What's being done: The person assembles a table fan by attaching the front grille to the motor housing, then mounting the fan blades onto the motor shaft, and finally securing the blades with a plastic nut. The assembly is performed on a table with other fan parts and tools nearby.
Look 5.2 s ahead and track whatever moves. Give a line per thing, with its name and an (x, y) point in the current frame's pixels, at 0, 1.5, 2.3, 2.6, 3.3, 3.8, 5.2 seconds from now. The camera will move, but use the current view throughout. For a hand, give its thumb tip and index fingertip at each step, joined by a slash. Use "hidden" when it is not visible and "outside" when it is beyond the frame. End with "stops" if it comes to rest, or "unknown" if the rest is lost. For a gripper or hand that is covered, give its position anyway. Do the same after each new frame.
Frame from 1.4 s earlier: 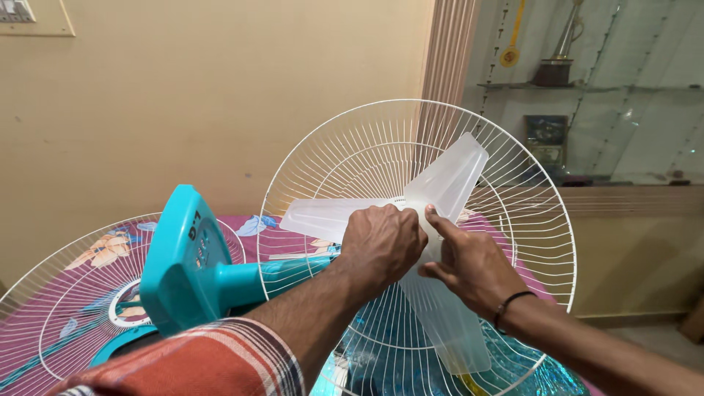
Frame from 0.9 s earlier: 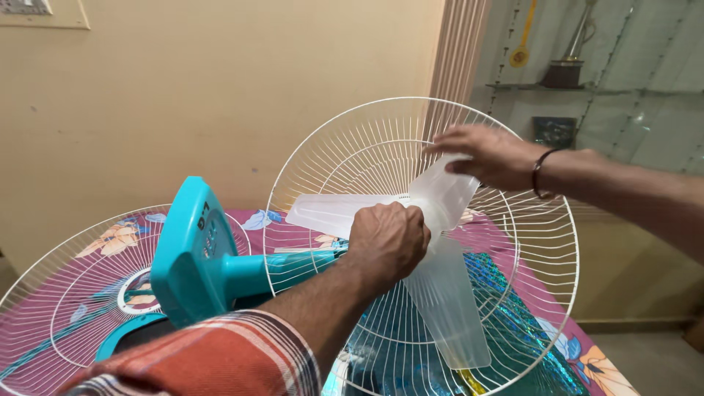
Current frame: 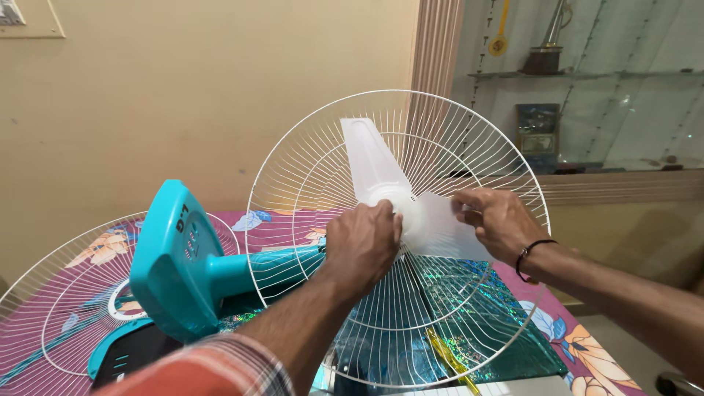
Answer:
translucent white three-blade fan propeller: (394, 211) (393, 232) stops
white plastic blade nut: hidden hidden hidden hidden outside outside (48, 371)
black base plate with switches: (134, 354) (134, 354) (134, 354) (134, 354) outside outside outside
left hand: (399, 213)/(381, 236) (372, 232)/(340, 233) outside outside outside outside outside/(63, 338)
right hand: (480, 222)/(457, 211) (479, 232)/(479, 193) (247, 341)/(252, 290) outside/(142, 341) outside outside (111, 335)/(127, 311)

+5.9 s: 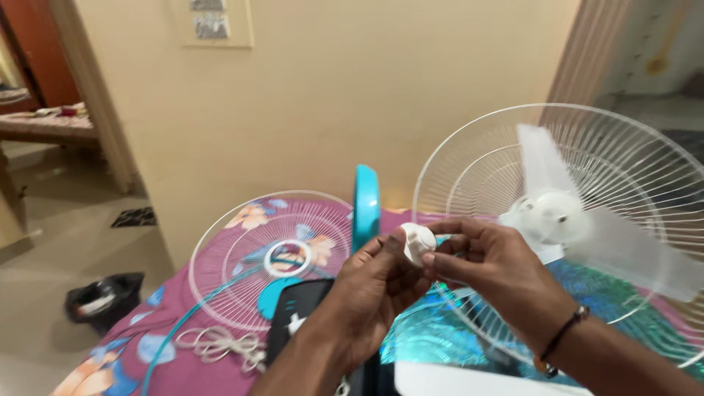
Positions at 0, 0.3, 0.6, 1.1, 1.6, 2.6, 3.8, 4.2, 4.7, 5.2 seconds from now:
translucent white three-blade fan propeller: (552, 219) (552, 219) (552, 219) (550, 191) (545, 199) (548, 202) (544, 206) (542, 206) (544, 208) (550, 214)
white plastic blade nut: (418, 244) (526, 227) (627, 213) (642, 211) (600, 214) (556, 211) (560, 207) (564, 204) (562, 203) (571, 206)
left hand: (395, 230)/(415, 240) (506, 218)/(521, 237) (595, 221)/(586, 218) (645, 201)/(607, 185) (581, 210)/(552, 190) (543, 219)/(538, 189) (560, 222)/(541, 206) (562, 221)/(544, 204) (564, 214)/(531, 184) (564, 214)/(577, 208)
right hand: (426, 254)/(423, 235) (537, 232)/(523, 236) (659, 222)/(611, 225) (682, 210)/(656, 204) (635, 227)/(613, 224) (577, 219)/(571, 219) (600, 201)/(606, 186) (577, 213)/(579, 214) (575, 217)/(574, 214) (571, 221)/(569, 224)

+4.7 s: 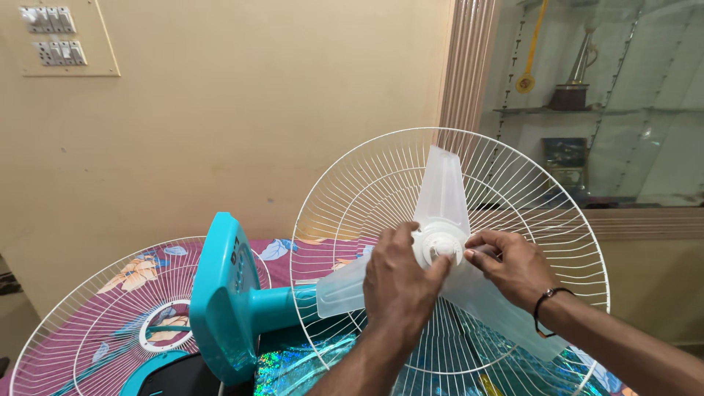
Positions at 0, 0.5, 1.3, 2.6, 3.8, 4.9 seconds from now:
translucent white three-blade fan propeller: (440, 244) (448, 250) (444, 244) (445, 246) (452, 255) (444, 247)
left hand: (443, 262)/(413, 228) (447, 259)/(460, 251) (457, 251)/(423, 250) (456, 265)/(432, 236) (446, 256)/(469, 227) (450, 260)/(429, 245)
right hand: (466, 254)/(468, 249) (464, 258)/(465, 260) (460, 268)/(463, 272) (462, 270)/(466, 277) stops

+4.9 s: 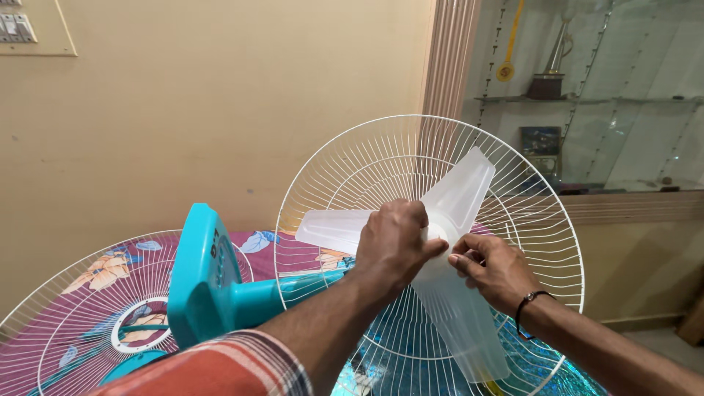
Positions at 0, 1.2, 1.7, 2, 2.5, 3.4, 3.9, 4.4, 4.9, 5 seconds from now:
translucent white three-blade fan propeller: (433, 235) (414, 238) (415, 237) (414, 238) (415, 240) (410, 242) (412, 239) stops
white plastic blade nut: (437, 234) (423, 237) (426, 238) (426, 239) (429, 240) (418, 242) (420, 241) (424, 238) stops
teal fan body with white rear grille: (317, 286) (317, 286) (321, 290) (317, 292) (308, 294) (304, 297) (313, 294) stops
left hand: (440, 248)/(419, 234) (385, 224)/(369, 193) (310, 210)/(294, 220) (325, 228)/(307, 236) (329, 245)/(311, 245) (328, 250)/(308, 253) (329, 249)/(307, 251) (327, 251)/(302, 255) stops
right hand: (453, 257)/(455, 266) (423, 243)/(435, 228) (425, 244)/(435, 230) (422, 245)/(438, 234) (422, 244)/(431, 229) (429, 256)/(415, 243) (420, 247)/(418, 241) (431, 233)/(439, 205) (416, 225)/(443, 231) (413, 232)/(443, 229)

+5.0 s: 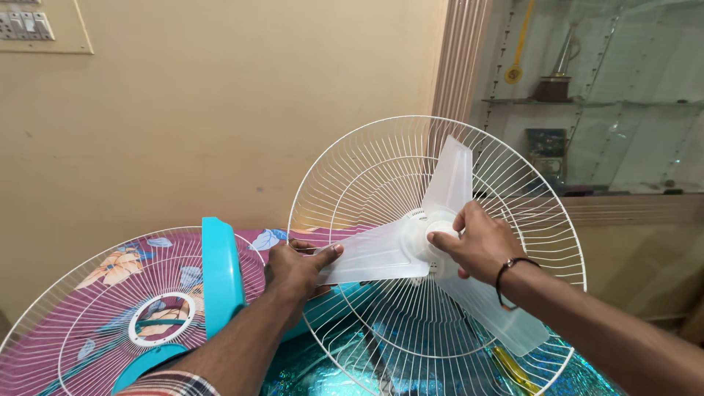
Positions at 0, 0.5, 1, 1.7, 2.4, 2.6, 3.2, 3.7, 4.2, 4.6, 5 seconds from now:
teal fan body with white rear grille: (333, 298) (330, 297) (333, 298) (331, 301) (334, 311) (334, 326) (327, 330) (335, 318) (330, 310) (331, 316) (349, 326)
left hand: (339, 252)/(314, 256) (341, 252)/(315, 256) (340, 253)/(314, 259) (340, 252)/(313, 257) (341, 262)/(289, 251) (339, 266)/(263, 214) (356, 252)/(264, 187) (348, 262)/(267, 193) (351, 256)/(285, 212) (349, 262)/(281, 210) (393, 251)/(354, 183)
right hand: (428, 234)/(457, 231) (444, 251)/(431, 232) (475, 237)/(490, 199) (441, 223)/(438, 243) (433, 230)/(456, 233) (430, 241)/(447, 235) (451, 264)/(438, 238) (479, 226)/(475, 254) (442, 216)/(450, 264) (436, 226)/(458, 267) (435, 237)/(458, 279)

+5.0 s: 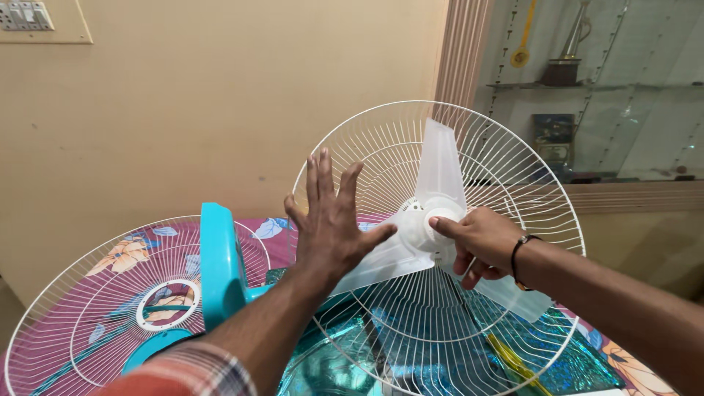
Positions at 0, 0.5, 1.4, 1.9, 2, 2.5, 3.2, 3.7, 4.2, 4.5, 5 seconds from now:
translucent white three-blade fan propeller: (429, 225) (434, 223) (439, 224) (434, 220) (431, 221) (425, 224) (423, 216) stops
white plastic blade nut: (439, 225) (440, 226) (444, 227) (440, 222) (438, 224) (432, 223) (429, 216) (436, 222) (429, 215) (430, 218) (434, 218)
left hand: (393, 232)/(355, 165) (419, 191)/(364, 118) (413, 194)/(360, 153) (408, 197)/(358, 156) (409, 198)/(356, 158) (407, 203)/(352, 163) (405, 213)/(412, 180) (405, 232)/(396, 194) (406, 230)/(396, 195) (400, 233)/(395, 195) (378, 244)/(390, 193)
right hand: (436, 219)/(458, 261) (436, 232)/(457, 249) (470, 200)/(457, 233) (427, 217)/(454, 218) (427, 222)/(449, 219) (433, 233)/(447, 222) (434, 234)/(442, 219) (484, 208)/(465, 219) (446, 203)/(450, 218) (440, 206)/(443, 225) (429, 211)/(443, 233)

